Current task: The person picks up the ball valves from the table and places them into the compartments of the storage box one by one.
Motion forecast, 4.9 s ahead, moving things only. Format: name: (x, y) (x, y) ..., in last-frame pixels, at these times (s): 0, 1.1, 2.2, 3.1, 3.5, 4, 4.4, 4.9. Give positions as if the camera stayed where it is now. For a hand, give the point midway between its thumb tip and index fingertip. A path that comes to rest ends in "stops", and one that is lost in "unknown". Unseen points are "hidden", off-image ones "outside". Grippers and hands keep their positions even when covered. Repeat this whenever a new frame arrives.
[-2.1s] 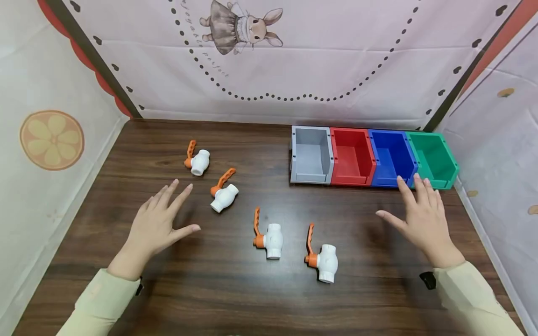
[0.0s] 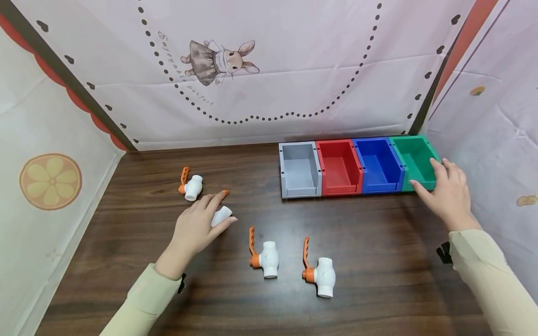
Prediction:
left hand: (227, 206) (256, 187) (279, 175) stops
right hand: (422, 168) (435, 162) (439, 165) (443, 168) (443, 168) (443, 169) (444, 172) (446, 178)

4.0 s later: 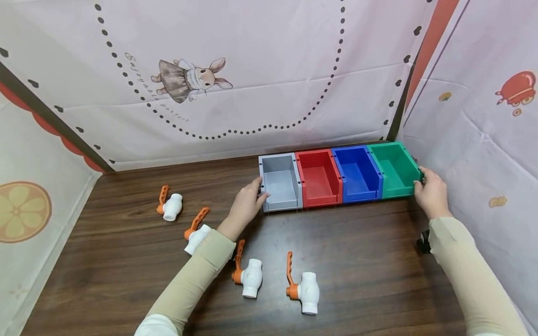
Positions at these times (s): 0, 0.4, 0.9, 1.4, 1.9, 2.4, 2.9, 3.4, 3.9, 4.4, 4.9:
four-color compartment storage box: (339, 176) (339, 178) (338, 181) (337, 183) (335, 185) (334, 188) (332, 191) (330, 194) (330, 196) (326, 200) (323, 201)
left hand: (261, 185) (261, 185) (259, 185) (257, 185) (254, 186) (252, 187) (250, 189) (247, 190) (246, 189) (242, 191) (239, 190)
right hand: (419, 173) (419, 176) (422, 181) (422, 186) (421, 193) (422, 199) (423, 205) (422, 212) (422, 218) (419, 224) (417, 228)

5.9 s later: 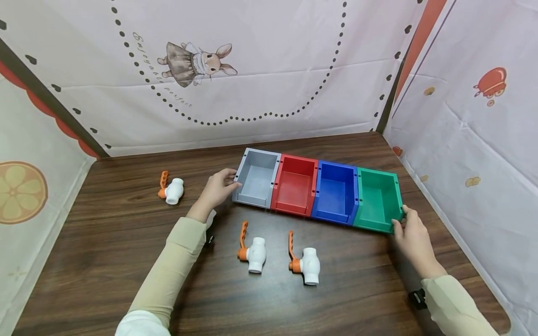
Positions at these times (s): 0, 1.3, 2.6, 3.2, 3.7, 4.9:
left hand: (235, 178) (232, 179) (229, 177) (211, 173) (183, 171) (172, 183)

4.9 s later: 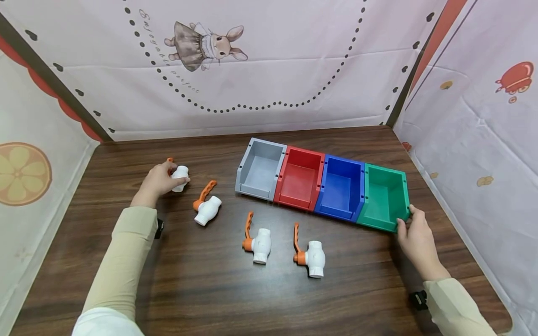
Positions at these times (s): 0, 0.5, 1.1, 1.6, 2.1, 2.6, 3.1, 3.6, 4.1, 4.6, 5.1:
white ball valve with orange handle: (177, 177) (178, 177) (178, 177) (178, 178) (178, 177) (178, 178) (179, 178) (180, 179) (181, 176) (181, 173) (190, 165)
left hand: (177, 172) (178, 173) (178, 175) (178, 176) (179, 177) (178, 177) (177, 176) (178, 177) (178, 174) (179, 171) (187, 165)

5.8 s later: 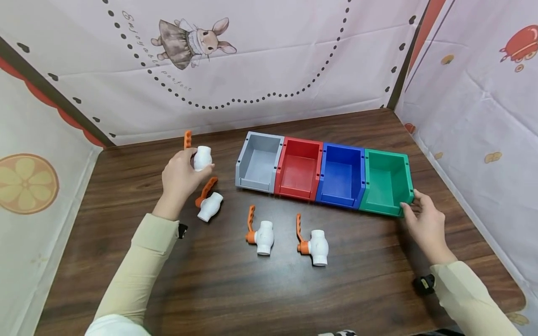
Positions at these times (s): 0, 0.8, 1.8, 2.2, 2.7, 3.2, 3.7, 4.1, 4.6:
white ball valve with orange handle: (200, 158) (224, 156) (248, 159) (255, 160) (261, 161) (261, 162) stops
left hand: (200, 158) (225, 157) (249, 159) (255, 161) (261, 161) (262, 161) (263, 164) (263, 166) (262, 169)

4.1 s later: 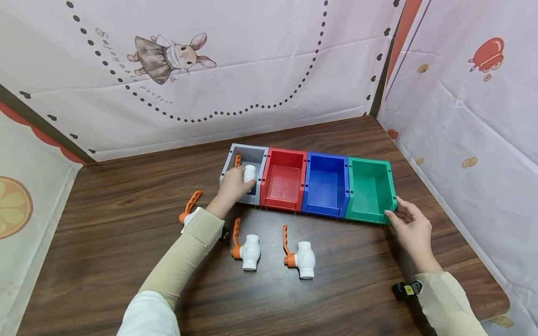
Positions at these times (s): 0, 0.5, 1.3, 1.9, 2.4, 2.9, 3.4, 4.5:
left hand: (247, 177) (247, 180) (246, 180) (246, 181) (247, 180) (247, 177) (247, 177) (211, 177)

